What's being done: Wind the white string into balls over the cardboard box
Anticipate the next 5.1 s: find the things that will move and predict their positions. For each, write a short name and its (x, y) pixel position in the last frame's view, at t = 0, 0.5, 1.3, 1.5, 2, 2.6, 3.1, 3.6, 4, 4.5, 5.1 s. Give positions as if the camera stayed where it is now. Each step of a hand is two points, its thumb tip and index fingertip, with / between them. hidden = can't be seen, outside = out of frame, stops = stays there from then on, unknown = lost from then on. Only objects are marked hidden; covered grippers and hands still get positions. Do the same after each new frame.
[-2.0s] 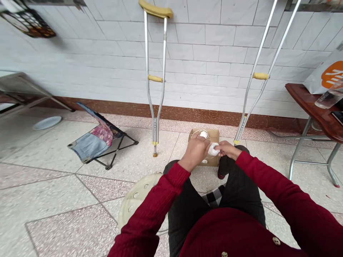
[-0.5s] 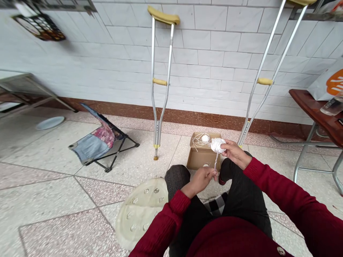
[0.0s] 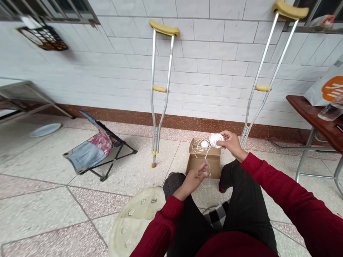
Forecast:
large white string ball: (216, 141) (218, 137) (220, 135) (220, 135) (222, 135) (221, 132) (222, 134) (224, 131) (229, 133) (226, 131) (222, 174)
left hand: (209, 171)/(210, 165) (213, 161)/(218, 169) (205, 168)/(207, 169) (205, 154)/(203, 145) (204, 154)/(207, 154) (198, 151)/(200, 148) (209, 138)/(206, 131) (208, 144)/(208, 137) (203, 145)/(206, 140) (219, 152)/(217, 166) (218, 160)/(217, 166)
right hand: (217, 142)/(219, 137) (218, 140)/(218, 135) (220, 138)/(221, 132) (220, 139)/(221, 133) (222, 138)/(223, 133) (222, 134)/(224, 129) (222, 137)/(223, 131) (225, 134)/(226, 128) (229, 135)/(230, 130) (227, 135)/(227, 129) (227, 176)/(222, 173)

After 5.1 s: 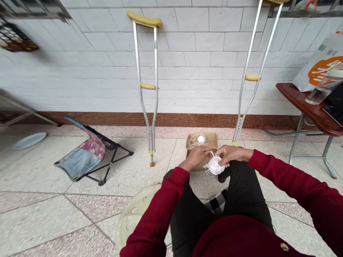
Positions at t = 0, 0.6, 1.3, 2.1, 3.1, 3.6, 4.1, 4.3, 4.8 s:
large white string ball: (216, 165) (216, 147) (218, 172) (218, 176) (214, 161) (215, 150) (217, 177) (214, 157) (213, 162)
left hand: (212, 152)/(211, 159) (218, 155)/(216, 160) (209, 157)/(211, 161) (209, 164)/(210, 167) (209, 168)/(210, 171) (211, 156)/(210, 160) (205, 154)/(206, 158) (208, 150)/(208, 154) (205, 157)/(207, 160)
right hand: (221, 166)/(216, 164) (217, 149)/(219, 147) (221, 175)/(217, 170) (223, 181)/(216, 175) (220, 167)/(216, 161) (214, 153)/(216, 153) (219, 176)/(219, 175) (215, 159)/(217, 159) (215, 163)/(214, 157)

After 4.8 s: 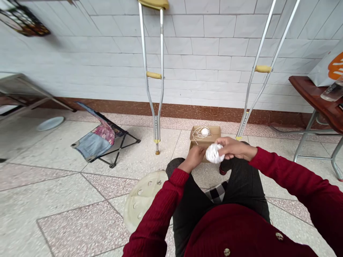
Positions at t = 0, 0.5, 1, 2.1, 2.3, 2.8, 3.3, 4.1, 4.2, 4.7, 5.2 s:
large white string ball: (214, 153) (215, 132) (212, 169) (212, 170) (213, 168) (214, 141) (209, 178) (205, 155) (208, 168) (211, 124) (208, 147)
left hand: (207, 148)/(209, 151) (215, 155)/(214, 161) (206, 143)/(206, 146) (209, 153)/(208, 158) (211, 150)/(210, 155) (212, 147)/(213, 154) (205, 157)/(207, 162) (202, 148)/(203, 154) (200, 145)/(201, 150) (205, 144)/(205, 149) (203, 130)/(203, 133)
right hand: (216, 155)/(215, 149) (215, 133)/(215, 130) (214, 170)/(213, 165) (214, 175)/(211, 167) (215, 171)/(214, 164) (215, 143)/(217, 141) (211, 177)/(211, 174) (207, 156)/(208, 152) (209, 166)/(210, 162) (211, 126)/(213, 125) (209, 147)/(212, 146)

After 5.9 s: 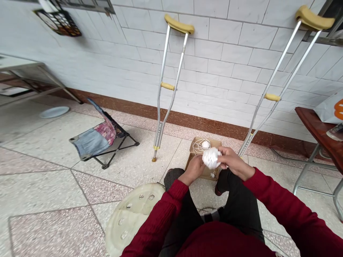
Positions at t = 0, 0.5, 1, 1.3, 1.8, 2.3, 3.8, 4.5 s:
large white string ball: (211, 158) (217, 142) (203, 179) (215, 144) (206, 177) (217, 140) (217, 156) (214, 180)
left hand: (208, 160)/(209, 163) (210, 157)/(211, 160) (206, 151)/(204, 155) (210, 156)/(208, 161) (206, 152)/(206, 156) (212, 158)/(210, 162) (214, 156)/(214, 158) (208, 151)/(209, 154)
right hand: (214, 159)/(212, 155) (217, 143)/(220, 145) (205, 179)/(205, 178) (216, 145)/(218, 146) (206, 178)/(208, 174) (219, 140)/(221, 140) (217, 159)/(219, 155) (217, 186)/(218, 177)

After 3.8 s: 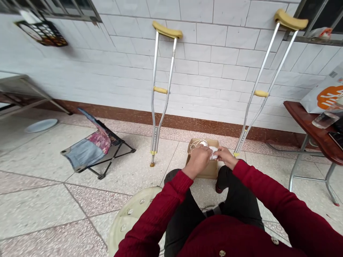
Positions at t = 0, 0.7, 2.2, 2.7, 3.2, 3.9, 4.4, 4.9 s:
large white string ball: (213, 153) (211, 174) (211, 153) (212, 154) (211, 169) (214, 147) (213, 149) (215, 180)
left hand: (210, 153)/(210, 155) (204, 149)/(205, 152) (210, 163)/(214, 164) (212, 164)/(216, 166) (206, 163)/(208, 168) (208, 163)/(209, 169) (210, 157)/(208, 162) (204, 156)/(206, 158)
right hand: (213, 155)/(215, 152) (214, 179)/(215, 172) (212, 157)/(214, 148) (213, 158)/(210, 148) (213, 169)/(211, 165) (216, 149)/(216, 147) (213, 149)/(216, 148) (215, 178)/(216, 175)

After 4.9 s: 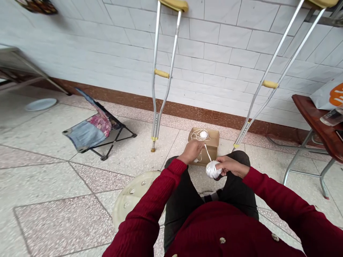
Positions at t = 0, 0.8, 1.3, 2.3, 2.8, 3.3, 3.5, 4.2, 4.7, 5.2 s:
large white string ball: (214, 169) (213, 165) (214, 140) (214, 135) (208, 167) (215, 136) (209, 159) (210, 148) (213, 141) (207, 171)
left hand: (204, 145)/(205, 148) (209, 146)/(207, 150) (210, 158)/(209, 165) (208, 147)/(207, 152) (207, 145)/(206, 149) (209, 154)/(208, 159) (207, 152)/(207, 155) (207, 154)/(206, 159) (210, 151)/(208, 156) (205, 141)/(205, 144)
right hand: (214, 167)/(215, 165) (214, 165)/(215, 159) (216, 141)/(216, 134) (214, 137)/(216, 135) (210, 167)/(210, 161) (216, 139)/(218, 136) (212, 163)/(213, 155) (214, 155)/(215, 146) (214, 143)/(216, 142) (210, 170)/(211, 165)

